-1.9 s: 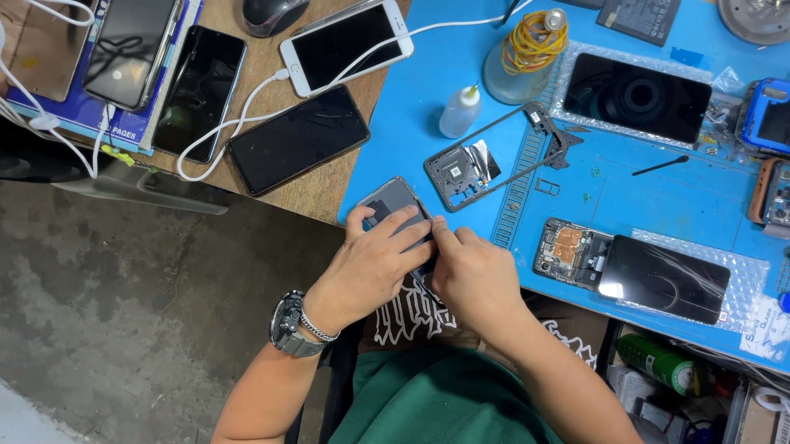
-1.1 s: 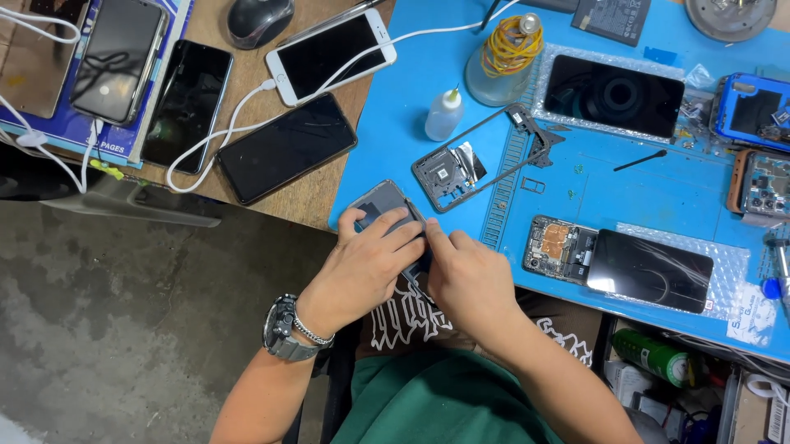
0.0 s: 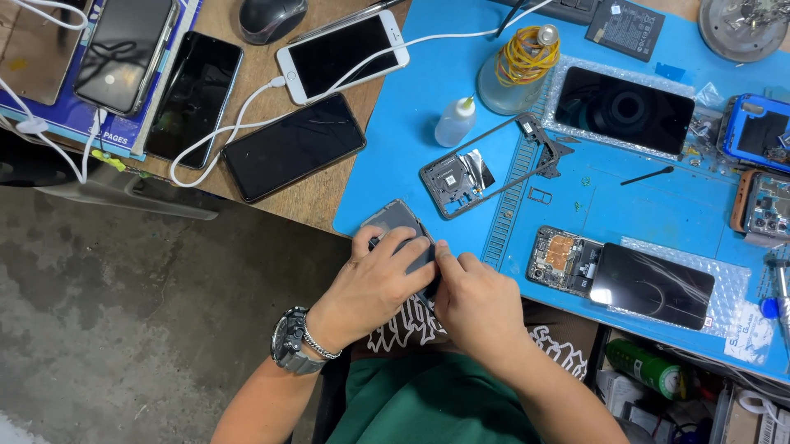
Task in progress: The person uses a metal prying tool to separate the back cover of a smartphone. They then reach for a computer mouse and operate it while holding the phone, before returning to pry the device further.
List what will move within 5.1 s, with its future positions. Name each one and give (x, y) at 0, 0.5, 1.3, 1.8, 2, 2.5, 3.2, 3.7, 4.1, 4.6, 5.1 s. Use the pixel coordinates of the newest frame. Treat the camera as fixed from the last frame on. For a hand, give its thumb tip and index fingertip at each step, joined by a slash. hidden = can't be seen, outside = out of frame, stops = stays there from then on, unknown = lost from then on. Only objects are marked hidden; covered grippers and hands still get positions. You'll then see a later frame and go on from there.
metal tweezers used as a prying tool: (431, 239) (431, 238) (431, 241) (421, 219) (429, 237) (434, 239) (431, 238) (432, 240) (425, 230) (425, 232) (421, 224)
left hand: (415, 266)/(437, 265) (405, 266)/(436, 266) (396, 269)/(437, 261) (392, 270)/(433, 263) (394, 270)/(435, 262) stops
right hand: (448, 276)/(437, 249) (448, 276)/(437, 248) (449, 283)/(439, 253) (439, 261)/(429, 235) (446, 280)/(436, 248) (454, 281)/(441, 251) (447, 282)/(439, 247) (448, 279)/(441, 245) (443, 271)/(434, 241) (447, 269)/(433, 242) (444, 261)/(429, 233)

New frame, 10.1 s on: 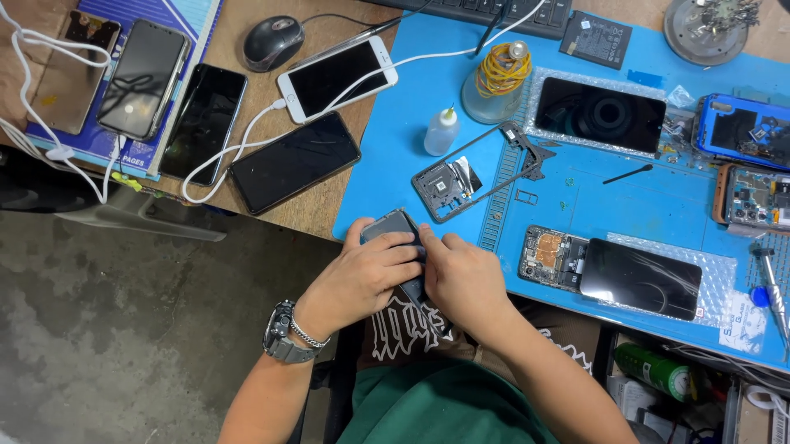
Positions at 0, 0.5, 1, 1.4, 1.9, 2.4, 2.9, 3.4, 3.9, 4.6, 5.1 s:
grey phone back cover: (405, 269) (403, 270) (405, 270) (402, 272) (399, 270) (401, 270) (405, 267) (377, 261) (374, 256) stops
metal tweezers used as a prying tool: (416, 227) (414, 228) (414, 224) (419, 229) (413, 227) (407, 219) (479, 252) (479, 258) (447, 262) stops
left hand: (394, 274)/(420, 270) (392, 273)/(423, 271) (386, 273)/(423, 271) (379, 274)/(421, 272) (379, 274)/(418, 271) (373, 278)/(414, 274) (448, 270)/(404, 242) (382, 304)/(423, 254) (387, 293)/(429, 245) (391, 289)/(428, 246) (388, 289)/(434, 242)
right hand: (433, 258)/(422, 234) (430, 258)/(419, 236) (431, 254)/(420, 236) (439, 259)/(424, 241) (432, 253)/(417, 234) (428, 244)/(414, 227) (487, 277)/(485, 255) (492, 280)/(482, 260) (464, 295)/(453, 271) (463, 296)/(456, 264) (465, 298)/(454, 272)

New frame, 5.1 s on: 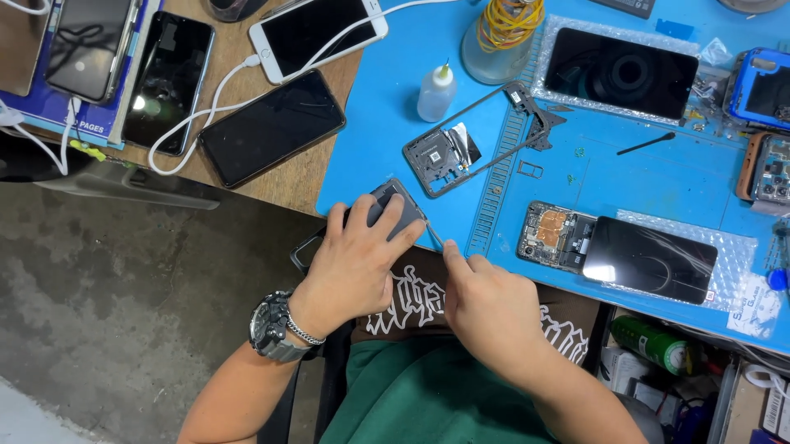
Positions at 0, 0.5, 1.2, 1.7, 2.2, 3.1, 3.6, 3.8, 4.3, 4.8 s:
metal tweezers used as a prying tool: (438, 239) (436, 230) (433, 225) (434, 231) (430, 219) (436, 233) (433, 228) stops
right hand: (458, 278)/(447, 249) (456, 275)/(447, 244) (452, 265)/(442, 236) (449, 264)/(444, 230) (445, 256)/(439, 224) (454, 269)/(444, 241) (453, 265)/(441, 239) (450, 259)/(439, 235) stops

